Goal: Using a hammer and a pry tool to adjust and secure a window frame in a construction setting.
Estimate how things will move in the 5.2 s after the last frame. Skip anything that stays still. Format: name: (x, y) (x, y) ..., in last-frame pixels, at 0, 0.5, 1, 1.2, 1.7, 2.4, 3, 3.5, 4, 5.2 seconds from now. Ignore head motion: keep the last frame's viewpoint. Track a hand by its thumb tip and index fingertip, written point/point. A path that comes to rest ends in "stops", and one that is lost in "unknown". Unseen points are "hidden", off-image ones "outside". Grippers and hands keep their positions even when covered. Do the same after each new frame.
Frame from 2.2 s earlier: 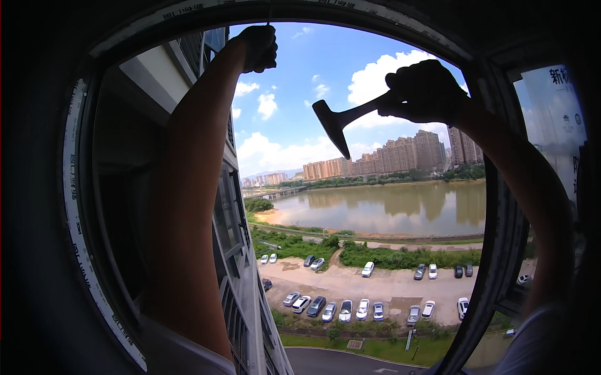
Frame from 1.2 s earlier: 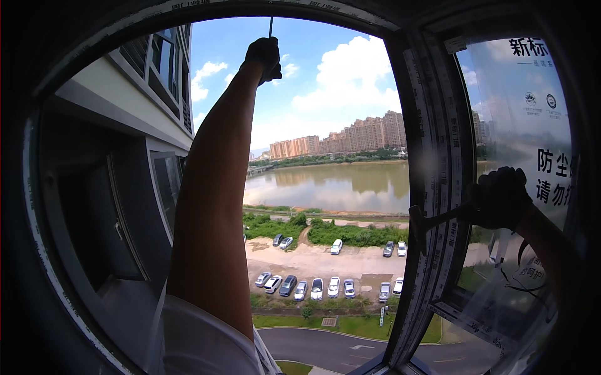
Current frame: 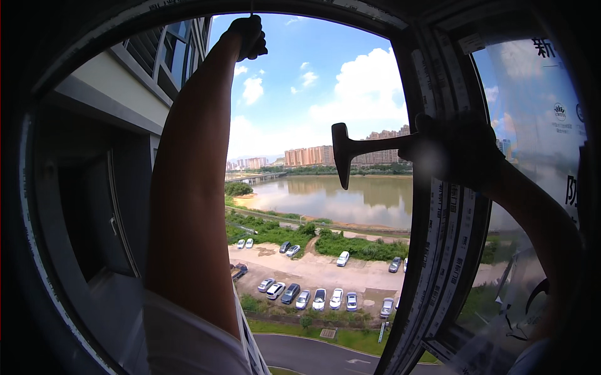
hammer with black and yellow grip: (385, 144) (286, 64) (299, 133) (288, 64) (297, 81) (293, 56) (297, 61) (299, 72) (311, 84) (451, 357)
screwdriver-like pry tool: (252, 19) (254, 20) (254, 18) (253, 17) (264, 11) (254, 14) (255, 14) (260, 12) (247, 16) (377, 58)
left hand: (259, 20)/(252, 31) (260, 18)/(258, 33) (261, 17)/(257, 29) (266, 18)/(258, 31) (272, 9)/(266, 21) outside/(253, 22) (256, 2)/(253, 23) (265, 5)/(263, 24) (255, 16)/(247, 27) (383, 62)/(381, 68)
right hand: (405, 154)/(431, 137) (300, 70)/(328, 57) (315, 122)/(339, 94) (305, 70)/(332, 58) (314, 83)/(338, 67) (310, 61)/(337, 50) (316, 68)/(343, 58) (313, 75)/(339, 58) (331, 86)/(354, 72) (455, 363)/(455, 371)

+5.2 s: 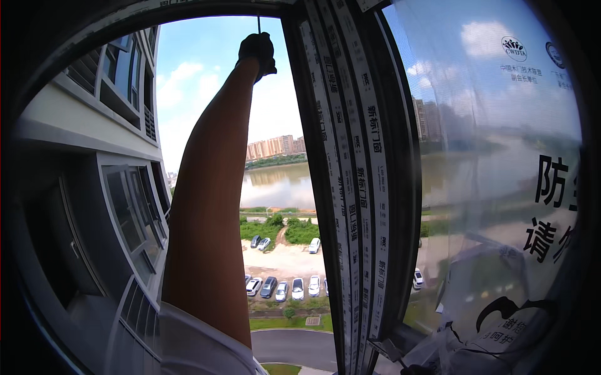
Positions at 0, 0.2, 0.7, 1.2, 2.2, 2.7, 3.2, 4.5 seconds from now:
hammer with black and yellow grip: (399, 361) (400, 353) hidden hidden hidden (410, 298) (393, 162) (292, 67)
screwdriver-like pry tool: (259, 37) (246, 22) (246, 21) (236, 23) (236, 22) (245, 18) (234, 22) (251, 11)
left hand: (268, 40)/(266, 48) (252, 25)/(249, 36) (252, 19)/(256, 28) (244, 24)/(250, 23) (240, 19)/(240, 31) (255, 22)/(254, 32) (251, 25)/(246, 36) (264, 13)/(263, 24)
right hand: (404, 369)/(408, 374) (412, 359)/(414, 362) (411, 348)/(411, 345) (410, 337)/(413, 338) (405, 337)/(409, 342) (419, 312)/(426, 316) (413, 177)/(441, 171) (312, 60)/(330, 51)

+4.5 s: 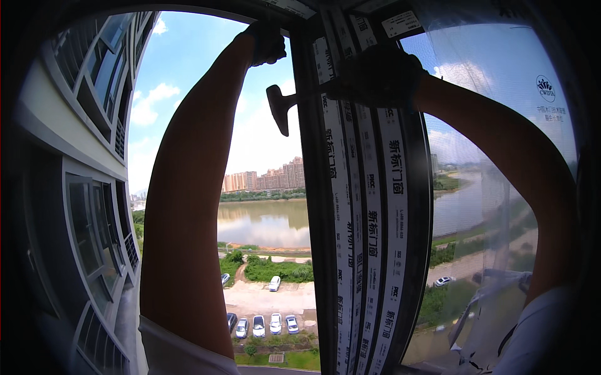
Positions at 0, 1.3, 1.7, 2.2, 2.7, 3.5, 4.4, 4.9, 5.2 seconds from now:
hammer with black and yellow grip: (312, 93) (309, 148) (295, 78) (305, 142) (297, 90) (292, 87) (240, 240) outside outside
screwdriver-like pry tool: (269, 25) (248, 27) (259, 26) (261, 26) (261, 26) (247, 24) (271, 306) outside hidden
left hand: (281, 31)/(279, 42) (265, 49)/(255, 56) (276, 41)/(270, 49) (282, 31)/(270, 42) (268, 35)/(264, 42) (260, 49)/(248, 60) (271, 304)/(279, 304) unknown
right hand: (339, 88)/(356, 82) (321, 111)/(334, 90) (324, 67)/(343, 65) (320, 96)/(337, 83) (321, 86)/(341, 74) (312, 73)/(335, 58) (260, 254)/(289, 224) outside outside

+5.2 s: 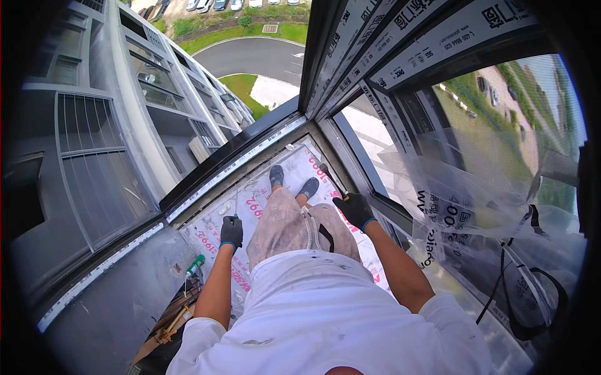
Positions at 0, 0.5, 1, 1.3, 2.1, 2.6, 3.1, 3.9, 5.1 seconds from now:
hammer with black and yellow grip: (335, 186) (318, 188) (290, 179) (298, 169) (300, 164) (303, 155) (305, 144) (302, 125) (296, 124)
screwdriver-like pry tool: (235, 217) (294, 210) (266, 156) (271, 123) (285, 119) (291, 115) stops
left hand: (237, 217)/(236, 220) (297, 217)/(294, 205) (263, 148)/(262, 149) (270, 113)/(270, 119) (292, 112)/(290, 116) (301, 114)/(296, 115) stops
right hand: (333, 201)/(344, 207) (307, 194)/(306, 200) (285, 178)/(284, 187) (292, 170)/(291, 176) (295, 169)/(295, 175) (299, 159)/(299, 163) (302, 149)/(303, 155) (297, 139)/(298, 128) (300, 139)/(297, 130)

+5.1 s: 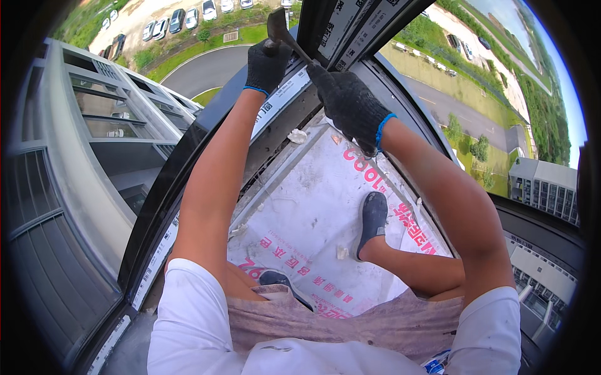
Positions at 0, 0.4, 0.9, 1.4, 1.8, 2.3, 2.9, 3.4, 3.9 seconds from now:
hammer with black and yellow grip: (302, 56) (310, 54) (337, 36) (333, 57) (286, 79) (330, 130) (344, 137) (347, 41) (318, 47)
screwdriver-like pry tool: (270, 52) (270, 53) (270, 50) (219, 68) (133, 189) (232, 97) (261, 77) (268, 61) (274, 57)
left hand: (291, 41)/(286, 51) (286, 41)/(282, 51) (290, 41)/(284, 53) (219, 32)/(215, 54) (110, 167)/(120, 185) (202, 72)/(212, 93) (254, 53)/(256, 71) (287, 45)/(281, 56) (293, 50)/(289, 62)
right hand: (323, 97)/(309, 73) (312, 65)/(333, 98) (315, 69)/(311, 46) (344, 87)/(353, 92) (306, 93)/(313, 88) (339, 147)/(345, 146) (353, 155)/(357, 156) (362, 60)/(354, 60) (346, 60)/(347, 62)

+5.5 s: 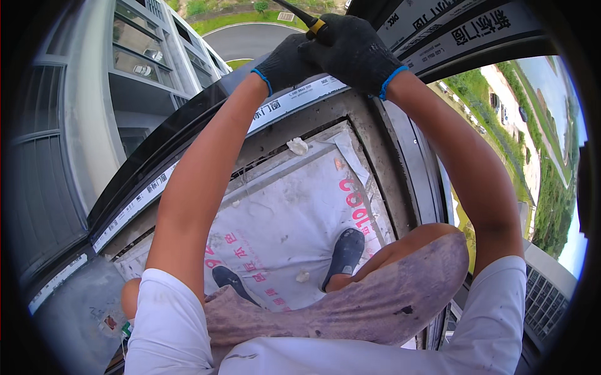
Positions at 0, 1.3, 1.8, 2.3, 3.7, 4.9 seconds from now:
hammer with black and yellow grip: (305, 18) (272, 25) (319, 8) (306, 10) (176, 114) (111, 139)
screwdriver-like pry tool: hidden hidden (297, 56) (265, 50) (136, 172) hidden
left hand: (328, 61)/(327, 51) (314, 55)/(315, 49) (325, 53)/(321, 55) (281, 22)/(281, 36) (124, 151)/(130, 165) (163, 135)/(161, 132)
right hand: (304, 49)/(315, 40) (300, 44)/(311, 38) (303, 34)/(329, 31) (281, 51)/(285, 29) (186, 145)/(219, 134) (126, 159)/(131, 142)

